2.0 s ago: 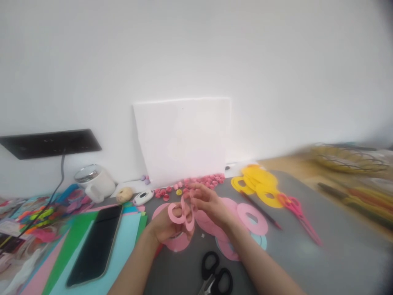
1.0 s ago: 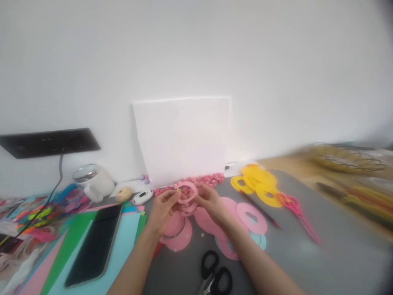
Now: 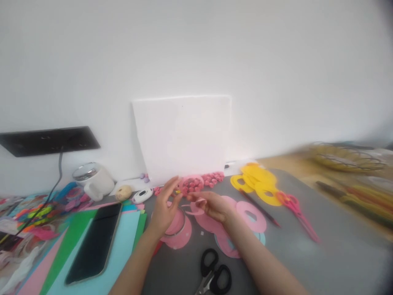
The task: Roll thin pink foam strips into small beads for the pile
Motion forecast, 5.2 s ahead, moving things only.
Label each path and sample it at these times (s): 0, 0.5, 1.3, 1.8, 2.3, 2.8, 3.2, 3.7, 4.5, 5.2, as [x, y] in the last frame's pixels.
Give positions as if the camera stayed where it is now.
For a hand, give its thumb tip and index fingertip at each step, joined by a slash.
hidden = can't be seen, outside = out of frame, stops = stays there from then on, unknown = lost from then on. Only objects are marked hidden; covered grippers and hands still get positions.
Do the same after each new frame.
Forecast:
pink spiral foam strip: [193, 193] [186, 204] [183, 217] stops
left hand: [183, 194]/[184, 180] [173, 187]/[174, 191] [192, 207]/[189, 189] [187, 195]/[183, 197] [186, 194]/[181, 201] [187, 196]/[181, 202] [187, 195]/[182, 201] stops
right hand: [194, 194]/[192, 192] [195, 189]/[191, 192] [193, 192]/[195, 195] [188, 196]/[186, 195] [189, 201]/[187, 193] [189, 202]/[189, 194] [190, 197]/[189, 192] [190, 198]/[189, 195] [190, 199]/[189, 193] [189, 202]/[190, 193]

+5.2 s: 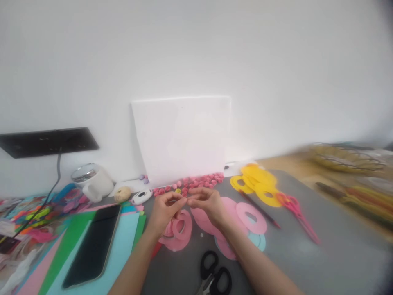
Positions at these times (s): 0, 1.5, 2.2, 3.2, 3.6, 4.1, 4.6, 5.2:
pink spiral foam strip: [181, 219] [180, 218] [181, 219] [183, 221] [187, 222] [188, 226] [188, 226] [187, 221]
left hand: [187, 199]/[184, 203] [185, 197]/[183, 200] [186, 199]/[186, 201] [189, 204]/[189, 197] [190, 206]/[190, 200] [196, 214]/[196, 205] [196, 216]/[194, 210] [186, 200]/[180, 197]
right hand: [188, 203]/[190, 194] [191, 200]/[189, 189] [190, 201]/[191, 191] [189, 211]/[189, 196] [189, 214]/[191, 201] [187, 224]/[185, 195] [185, 225]/[188, 199] [188, 203]/[185, 201]

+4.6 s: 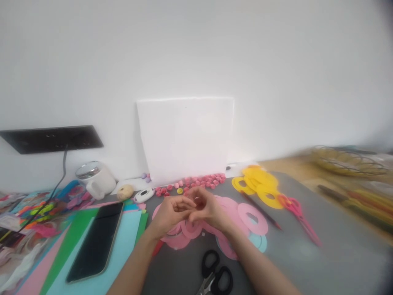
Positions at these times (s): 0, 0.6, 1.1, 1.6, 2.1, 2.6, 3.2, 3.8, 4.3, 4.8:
pink spiral foam strip: [190, 225] [189, 219] [191, 217] [197, 212] [195, 217] [195, 219] [195, 216] [195, 217] [195, 215] [198, 216]
left hand: [198, 214]/[196, 209] [188, 199]/[182, 196] [191, 201]/[186, 182] [190, 196]/[193, 203] [187, 194]/[192, 198] [187, 195]/[193, 192] [185, 194]/[191, 190] [188, 195]/[193, 191] stops
right hand: [188, 223]/[190, 198] [191, 201]/[187, 200] [195, 195]/[192, 196] [202, 188]/[203, 189] [200, 189]/[202, 191] [198, 191]/[201, 195] [199, 192]/[199, 189] [197, 193]/[198, 195] [198, 194]/[197, 192] [199, 192]/[201, 192]

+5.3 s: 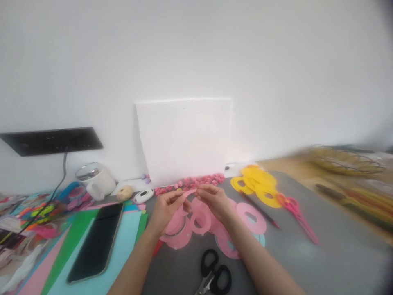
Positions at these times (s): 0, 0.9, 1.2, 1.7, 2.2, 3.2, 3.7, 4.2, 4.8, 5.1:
pink spiral foam strip: [197, 213] [197, 211] [196, 211] [195, 209] [194, 210] [194, 209] [194, 207] [192, 205] stops

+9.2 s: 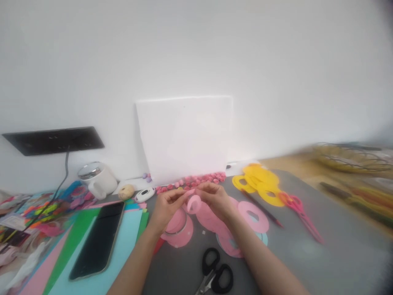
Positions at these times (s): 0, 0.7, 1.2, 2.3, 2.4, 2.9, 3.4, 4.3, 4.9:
left hand: [189, 195]/[193, 192] [187, 193]/[191, 189] [191, 195]/[194, 192] [192, 200]/[192, 196] [192, 201]/[191, 195] [192, 201]/[191, 190] [190, 199]/[189, 188] [188, 195]/[190, 197] [189, 197]/[190, 199]

